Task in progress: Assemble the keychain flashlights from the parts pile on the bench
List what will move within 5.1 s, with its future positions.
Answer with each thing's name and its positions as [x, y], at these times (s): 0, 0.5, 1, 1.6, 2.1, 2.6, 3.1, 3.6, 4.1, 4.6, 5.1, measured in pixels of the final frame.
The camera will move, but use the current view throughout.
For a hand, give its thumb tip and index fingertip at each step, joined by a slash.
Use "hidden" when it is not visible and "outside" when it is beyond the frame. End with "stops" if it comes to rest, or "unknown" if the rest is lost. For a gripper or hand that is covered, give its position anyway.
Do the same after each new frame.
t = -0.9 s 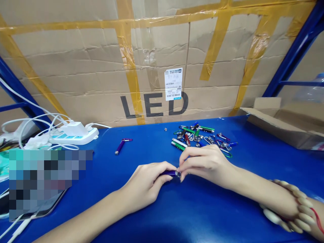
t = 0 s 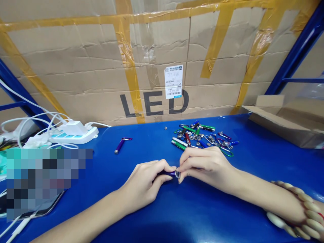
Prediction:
blue keychain flashlight: [170, 173] [168, 171] [170, 174] [168, 173] [168, 174] [170, 171] [167, 163] [168, 164] [169, 168] [170, 176] [168, 169]
small metal key ring: [178, 174] [178, 171] [179, 174] hidden hidden hidden [174, 161] [176, 161] [178, 166] [178, 174] [176, 168]
left hand: [169, 174]/[174, 177] [169, 172]/[175, 173] [170, 175]/[176, 177] [172, 174]/[180, 174] [171, 175]/[176, 176] [168, 172]/[179, 176] [167, 165]/[177, 161] [167, 165]/[176, 160] [170, 171]/[177, 169] [170, 175]/[174, 179] [168, 171]/[178, 168]
right hand: [179, 174]/[180, 175] [183, 167]/[184, 169] [178, 177]/[187, 176] [173, 170]/[185, 179] [175, 171]/[181, 185] [169, 166]/[181, 189] [177, 165]/[178, 161] [177, 166]/[178, 161] [177, 173]/[180, 168] [172, 180]/[178, 175] [172, 173]/[178, 172]

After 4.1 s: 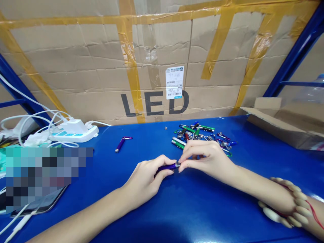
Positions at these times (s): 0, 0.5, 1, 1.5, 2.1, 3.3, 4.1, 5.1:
blue keychain flashlight: [170, 167] [171, 174] [169, 167] [166, 162] [171, 170] [169, 169] [169, 165] [170, 164]
small metal key ring: [179, 164] [179, 172] [177, 167] [175, 160] [180, 170] [177, 167] [178, 163] [176, 165]
left hand: [171, 169]/[178, 167] [170, 174]/[175, 177] [168, 169]/[178, 166] [169, 163]/[177, 159] [172, 171]/[182, 171] [171, 170]/[177, 170] [170, 166]/[180, 162] [167, 164]/[176, 166]
right hand: [178, 171]/[181, 166] [173, 177]/[179, 174] [172, 172]/[179, 171] [179, 164]/[176, 161] [180, 172]/[181, 171] [173, 169]/[182, 171] [173, 167]/[182, 168] [178, 164]/[178, 164]

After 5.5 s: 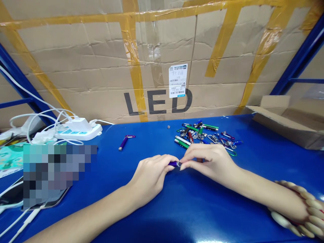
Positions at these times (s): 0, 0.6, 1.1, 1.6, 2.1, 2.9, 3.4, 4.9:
blue keychain flashlight: [173, 164] [173, 165] [173, 165] [172, 163] [170, 160] [174, 168] [172, 166] [174, 171]
left hand: [172, 165]/[179, 164] [171, 166]/[181, 165] [172, 166]/[179, 166] [172, 164]/[180, 162] [172, 161]/[180, 160] [173, 169]/[180, 172] [172, 167]/[179, 168] [175, 172]/[176, 175]
right hand: [181, 165]/[182, 165] [178, 165]/[182, 167] [177, 166]/[182, 169] [176, 163]/[182, 167] [178, 162]/[181, 159] [182, 171]/[183, 171] [179, 167]/[183, 169] [186, 168]/[184, 175]

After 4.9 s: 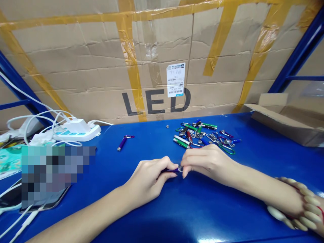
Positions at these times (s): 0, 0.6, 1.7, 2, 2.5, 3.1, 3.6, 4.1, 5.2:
blue keychain flashlight: [172, 171] [170, 169] [170, 165] [172, 168] [174, 172] [169, 161] [169, 163] [172, 170] [173, 171]
small metal key ring: [181, 169] [179, 166] [179, 164] [180, 168] [182, 171] [178, 160] [178, 161] [181, 170] [181, 170]
left hand: [173, 172]/[174, 175] [173, 170]/[177, 169] [172, 167]/[180, 166] [173, 170]/[181, 171] [174, 172]/[181, 171] [171, 163]/[178, 160] [171, 164]/[178, 161] [175, 172]/[181, 170] [174, 173]/[182, 171]
right hand: [184, 168]/[182, 174] [178, 166]/[189, 178] [186, 158]/[181, 163] [184, 164]/[183, 169] [175, 178]/[185, 178] [178, 163]/[183, 161] [179, 161]/[181, 162] [178, 171]/[184, 170] [180, 171]/[183, 172]

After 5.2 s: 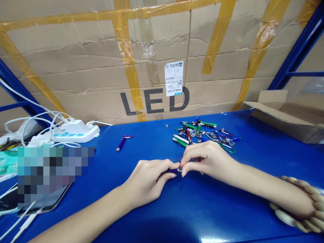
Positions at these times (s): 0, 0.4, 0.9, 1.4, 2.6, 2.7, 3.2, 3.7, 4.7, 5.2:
left hand: [173, 172]/[181, 171] [173, 172]/[181, 170] [173, 171]/[180, 169] [171, 169]/[184, 160] [172, 169]/[179, 167] [172, 170]/[178, 168] [172, 170]/[178, 168] [171, 168]/[176, 169] [172, 173]/[173, 176] [172, 173]/[173, 176]
right hand: [178, 171]/[182, 172] [178, 170]/[182, 172] [176, 168]/[182, 171] [173, 167]/[183, 173] [180, 164]/[182, 166] [181, 164]/[181, 167] [181, 163]/[179, 166] [181, 164]/[180, 167] [183, 167]/[187, 169] [180, 166]/[188, 175]

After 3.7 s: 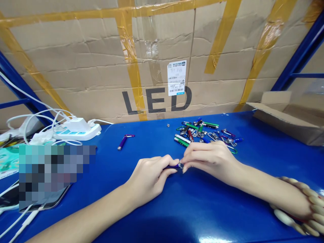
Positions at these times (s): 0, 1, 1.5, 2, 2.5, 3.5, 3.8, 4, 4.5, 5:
small metal key ring: [181, 165] [182, 172] [182, 170] [181, 166] [181, 164] [182, 165] [183, 169] [183, 169] [181, 165] [179, 160]
left hand: [174, 168]/[178, 168] [174, 172]/[176, 176] [174, 172]/[175, 176] [174, 169]/[178, 168] [174, 168]/[182, 164] [174, 166]/[183, 165] [175, 169]/[185, 170] [175, 171]/[185, 171] [174, 169]/[180, 168] [173, 166]/[181, 160]
right hand: [184, 164]/[183, 166] [186, 167]/[190, 169] [183, 166]/[190, 175] [182, 166]/[189, 173] [182, 164]/[189, 174] [187, 160]/[186, 164] [186, 164]/[187, 170] [186, 166]/[186, 170] [179, 166]/[184, 168] [177, 161]/[181, 162]

